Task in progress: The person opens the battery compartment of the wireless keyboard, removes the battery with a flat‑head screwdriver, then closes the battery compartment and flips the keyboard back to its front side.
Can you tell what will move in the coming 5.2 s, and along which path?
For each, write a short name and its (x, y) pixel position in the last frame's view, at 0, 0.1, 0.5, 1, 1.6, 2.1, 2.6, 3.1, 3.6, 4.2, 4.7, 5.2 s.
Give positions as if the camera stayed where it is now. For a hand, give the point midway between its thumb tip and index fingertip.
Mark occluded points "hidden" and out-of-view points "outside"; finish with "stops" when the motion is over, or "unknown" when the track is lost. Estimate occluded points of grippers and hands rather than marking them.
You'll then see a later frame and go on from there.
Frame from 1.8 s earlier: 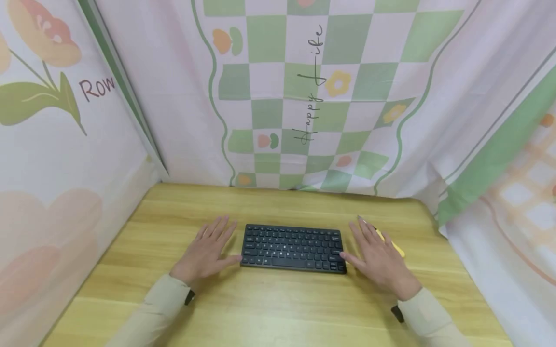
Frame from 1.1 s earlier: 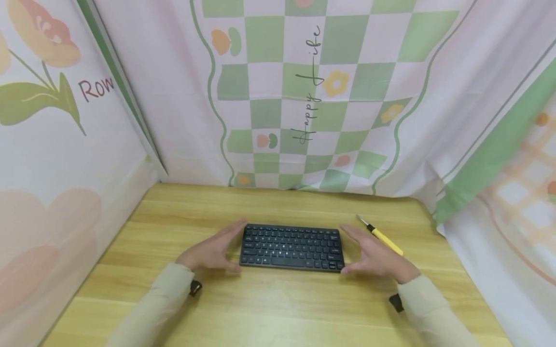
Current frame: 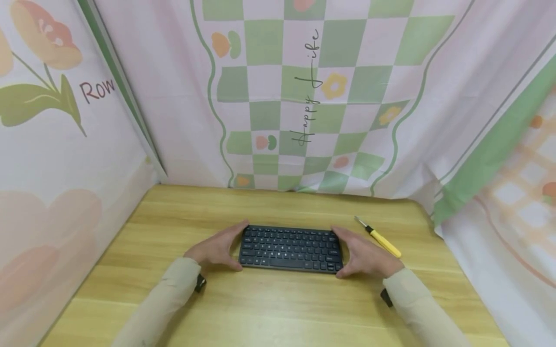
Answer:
black wireless keyboard: (291, 249) (291, 249) (290, 248) (281, 233) (268, 213) (283, 209) (286, 210) (301, 214) (326, 233) (330, 250) (313, 247) (281, 250)
left hand: (258, 245) (257, 245) (256, 244) (252, 219) (270, 178) (298, 175) (304, 180) (292, 212) (287, 236) (293, 242) (279, 241) (249, 246)
right hand: (345, 250) (345, 249) (345, 249) (347, 241) (338, 214) (312, 176) (302, 175) (332, 180) (382, 221) (390, 251) (371, 250) (338, 248)

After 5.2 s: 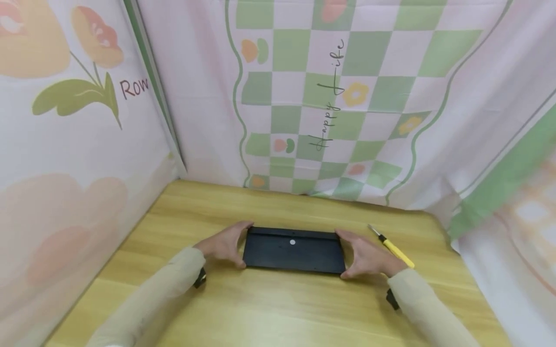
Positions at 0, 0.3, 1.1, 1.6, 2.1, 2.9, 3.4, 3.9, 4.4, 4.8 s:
small black battery cover: hidden hidden hidden hidden hidden hidden hidden hidden (325, 236) (332, 227)
right hand: (350, 253) (348, 253) (345, 237) (334, 237) (332, 237) (334, 237) (336, 238) (336, 237) (339, 235) (348, 226)

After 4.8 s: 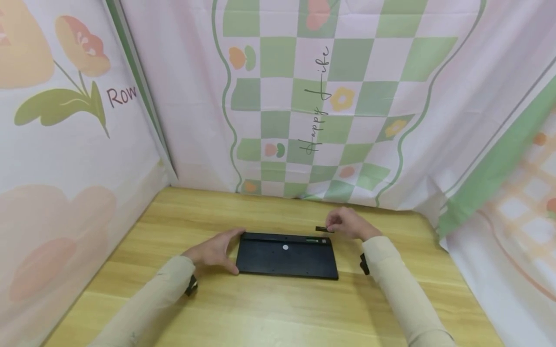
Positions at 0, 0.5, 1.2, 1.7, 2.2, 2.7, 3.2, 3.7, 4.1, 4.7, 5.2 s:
yellow-handled flat-head screwdriver: (384, 248) (384, 248) (384, 248) (384, 248) (384, 249) (383, 245) (382, 238) (364, 237) (349, 237) (340, 232) (333, 230)
right hand: (339, 228) (344, 230) (356, 226) (387, 236) (392, 250) (391, 246) (391, 239) (374, 239) (359, 238) (350, 234) (345, 233)

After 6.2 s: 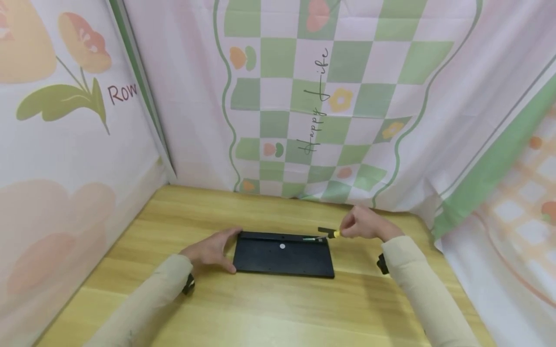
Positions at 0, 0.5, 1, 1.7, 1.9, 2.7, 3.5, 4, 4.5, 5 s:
yellow-handled flat-head screwdriver: (338, 233) (342, 232) (364, 226) (367, 235) (367, 239) (372, 246) stops
right hand: (352, 233) (357, 232) (376, 229) (378, 238) (378, 242) (374, 238) (331, 239) (325, 241) (324, 240) (328, 234)

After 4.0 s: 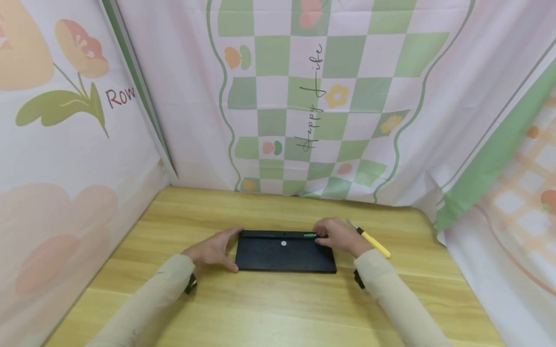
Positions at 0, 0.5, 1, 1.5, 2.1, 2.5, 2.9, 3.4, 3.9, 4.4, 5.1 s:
small black battery cover: (327, 226) (327, 226) (327, 226) (327, 226) (327, 226) (327, 226) (327, 226) (327, 226) (326, 226) (316, 230) (316, 234)
green battery: (310, 235) (310, 235) (313, 230) (315, 219) stops
right hand: (325, 237) (325, 236) (329, 231) (332, 220) (328, 219) (330, 219) (338, 219) (341, 226) (341, 226) (331, 228) (326, 233)

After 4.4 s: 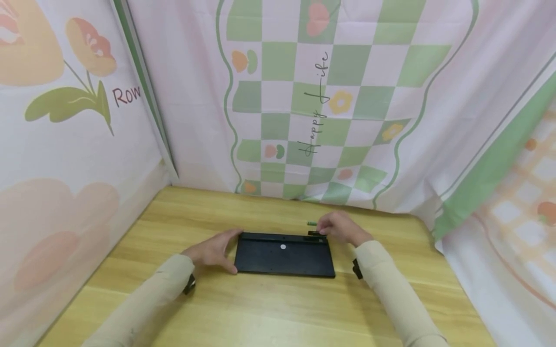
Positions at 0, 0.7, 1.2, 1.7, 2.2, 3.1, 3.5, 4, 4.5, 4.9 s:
black wireless keyboard: (285, 254) (285, 254) (285, 254) (285, 254) (285, 254) (284, 255) (283, 247) (273, 224) (281, 220) (286, 220)
right hand: (331, 232) (326, 237) (323, 241) (328, 245) (335, 248) (338, 257) (338, 256) (340, 244) (323, 198) (298, 187)

